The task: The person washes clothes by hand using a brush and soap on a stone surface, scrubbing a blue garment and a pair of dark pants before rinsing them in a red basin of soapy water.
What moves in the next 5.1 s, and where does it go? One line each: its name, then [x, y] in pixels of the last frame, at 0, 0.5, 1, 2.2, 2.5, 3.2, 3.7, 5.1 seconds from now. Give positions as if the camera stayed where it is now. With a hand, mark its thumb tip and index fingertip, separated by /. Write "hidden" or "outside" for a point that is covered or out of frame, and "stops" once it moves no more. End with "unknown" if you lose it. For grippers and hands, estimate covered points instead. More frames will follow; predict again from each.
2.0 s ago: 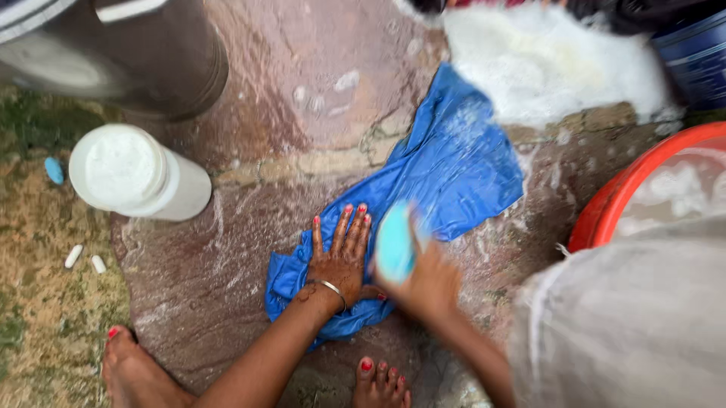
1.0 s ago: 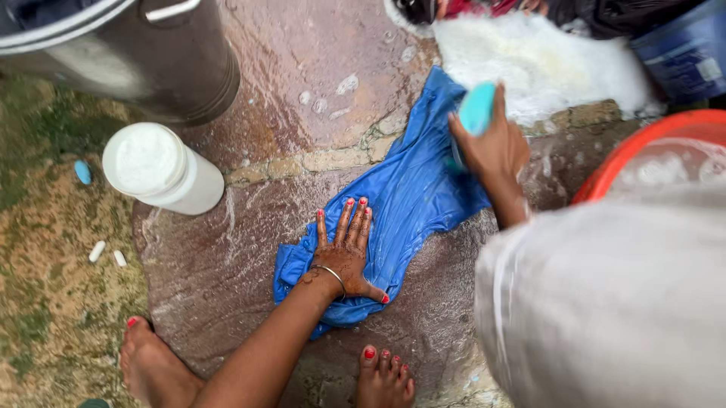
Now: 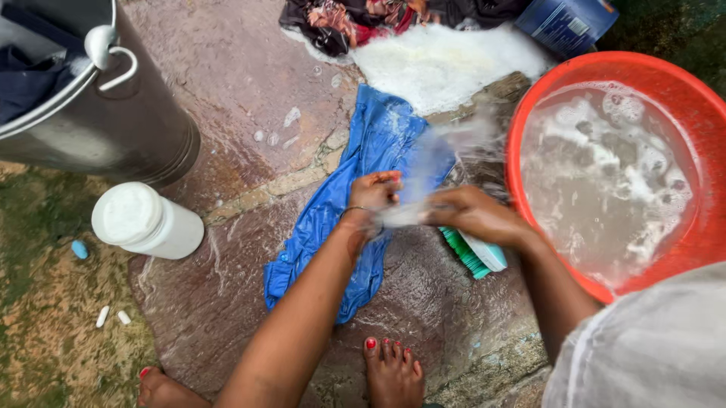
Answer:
blue shirt: [352, 187] [352, 187] [352, 187] [352, 187] [354, 208] [345, 184] [354, 168] [309, 168]
turquoise scrub brush: [476, 250] [456, 242] [345, 277] [382, 246] [371, 346] [361, 277] [407, 87] [381, 218]
left hand: [402, 182]/[402, 173] [369, 277]/[352, 221] [353, 290]/[307, 229] [280, 267]/[275, 238] [263, 281]/[258, 277] [342, 258]/[346, 219] [281, 142]/[287, 148] [307, 229]/[272, 212]
right hand: [434, 218]/[430, 202] [443, 248]/[467, 191] [352, 269]/[341, 241] [372, 268]/[379, 216] [375, 372]/[336, 321] [391, 311]/[321, 249] [401, 125]/[411, 39] [368, 229]/[385, 176]

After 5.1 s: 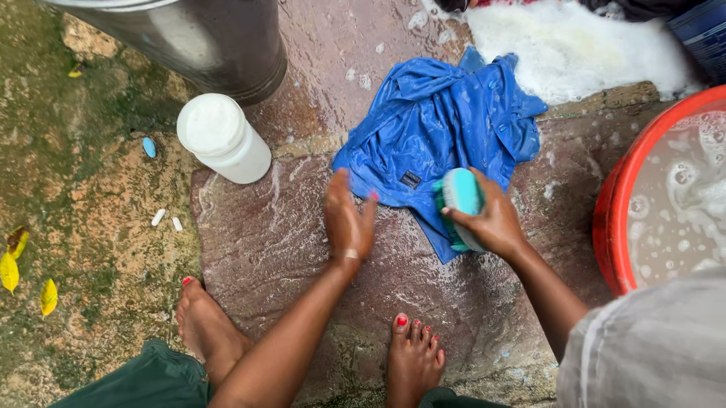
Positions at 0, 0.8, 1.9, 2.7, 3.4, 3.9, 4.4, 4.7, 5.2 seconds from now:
turquoise scrub brush: [461, 206] [468, 217] [417, 228] [345, 164] [342, 154] [419, 211] [320, 160] [407, 230] [407, 218]
left hand: [376, 196]/[347, 171] [412, 214]/[377, 199] [432, 259]/[428, 209] [371, 186]/[325, 154] [363, 173]/[344, 128] [436, 230]/[420, 183] [341, 181]/[311, 144] [385, 234]/[362, 206] [406, 245]/[388, 205]
right hand: [441, 214]/[474, 163] [457, 220]/[480, 183] [435, 306]/[445, 241] [435, 315]/[463, 252] [422, 322]/[436, 264] [372, 381]/[378, 328] [447, 302]/[456, 258] [448, 302]/[459, 262] [456, 313]/[459, 259]

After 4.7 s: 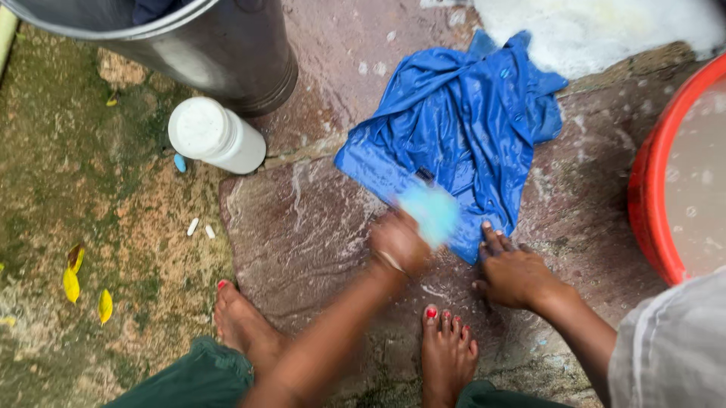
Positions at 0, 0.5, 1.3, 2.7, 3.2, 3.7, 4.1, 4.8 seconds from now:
turquoise scrub brush: [429, 213] [426, 200] [438, 213] [265, 271] stops
left hand: [406, 218]/[381, 192] [428, 228]/[406, 189] [437, 230]/[409, 188] [218, 136]/[208, 122] [343, 164]/[355, 160] [452, 258]/[447, 252] [394, 208]/[394, 199] [292, 224]/[270, 212]
right hand: [474, 283]/[484, 241] [483, 295]/[484, 238] [481, 292]/[480, 253] [451, 254]/[452, 228] [470, 242]/[476, 223] [488, 246]/[492, 229] [483, 248]/[488, 232] [474, 254]/[491, 244]

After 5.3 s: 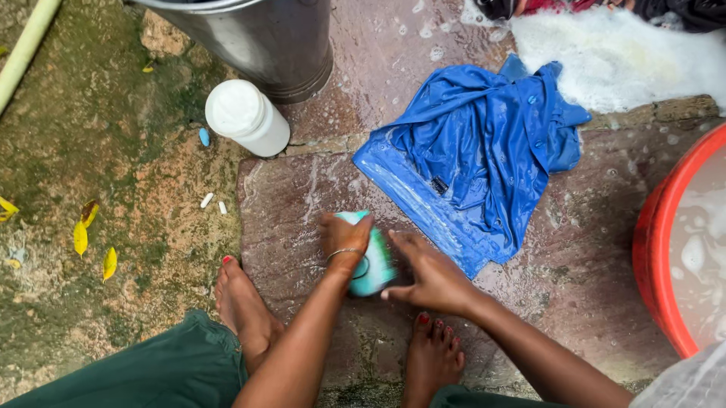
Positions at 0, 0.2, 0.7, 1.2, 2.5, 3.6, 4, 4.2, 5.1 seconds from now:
turquoise scrub brush: [365, 254] [403, 225] [400, 202] [366, 162] [443, 235] [399, 142] [321, 163] [349, 167] [402, 212]
left hand: [374, 218]/[331, 217] [417, 198]/[372, 204] [363, 178]/[362, 153] [350, 183]/[348, 154] [347, 185]/[349, 156] [345, 91]/[373, 79] [340, 101]/[340, 94] [353, 150]/[356, 136] [335, 179]/[332, 147]
right hand: [382, 295]/[395, 226] [402, 258]/[437, 196] [403, 237]/[401, 171] [370, 199]/[370, 137] [440, 270]/[439, 206] [381, 160]/[371, 95] [345, 197]/[349, 128] [354, 194]/[364, 136] [402, 246]/[410, 190]

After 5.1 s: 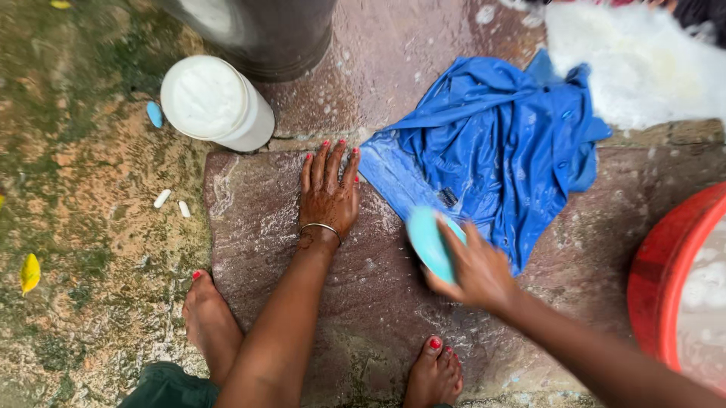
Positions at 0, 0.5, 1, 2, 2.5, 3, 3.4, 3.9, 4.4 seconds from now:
turquoise scrub brush: [437, 245] [421, 239] [423, 251] [417, 220] [433, 202] [464, 206] [472, 216] [450, 197] [430, 134]
left hand: [353, 184]/[355, 148] [351, 178]/[351, 141] [364, 182]/[373, 149] [355, 178]/[350, 141] [385, 197]/[404, 167] [407, 189]/[390, 135] [410, 187]/[390, 133] [407, 186]/[389, 133] [405, 190]/[388, 135]
right hand: [424, 273]/[439, 213] [411, 270]/[423, 209] [411, 282]/[429, 222] [410, 252]/[421, 193] [420, 229]/[438, 170] [456, 234]/[468, 175] [460, 245]/[471, 185] [442, 227]/[455, 170] [416, 167]/[438, 106]

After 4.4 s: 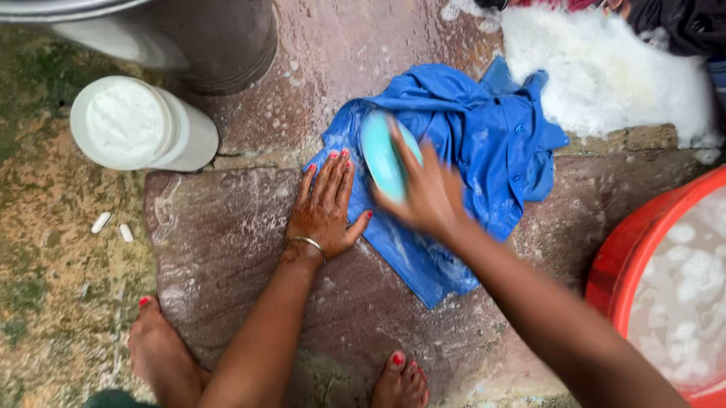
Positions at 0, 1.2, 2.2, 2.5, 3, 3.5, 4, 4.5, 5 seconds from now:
blue shirt: [454, 164] [454, 164] [454, 167] [501, 166] [558, 265] outside [428, 216] [467, 192] [467, 192]
turquoise scrub brush: [389, 156] [570, 254] [586, 261] [604, 263] [710, 276] outside [664, 234] [409, 241] [415, 236]
left hand: [367, 213]/[347, 158] [352, 167]/[314, 136] [398, 199]/[386, 192] [458, 104]/[458, 92] [725, 108]/outside unknown
right hand: [377, 191]/[396, 128] [618, 247]/[565, 235] [635, 260]/[585, 240] [663, 267]/[606, 236] outside/[699, 229] outside outside/[666, 204] [401, 273]/[401, 215] [410, 282]/[419, 230]

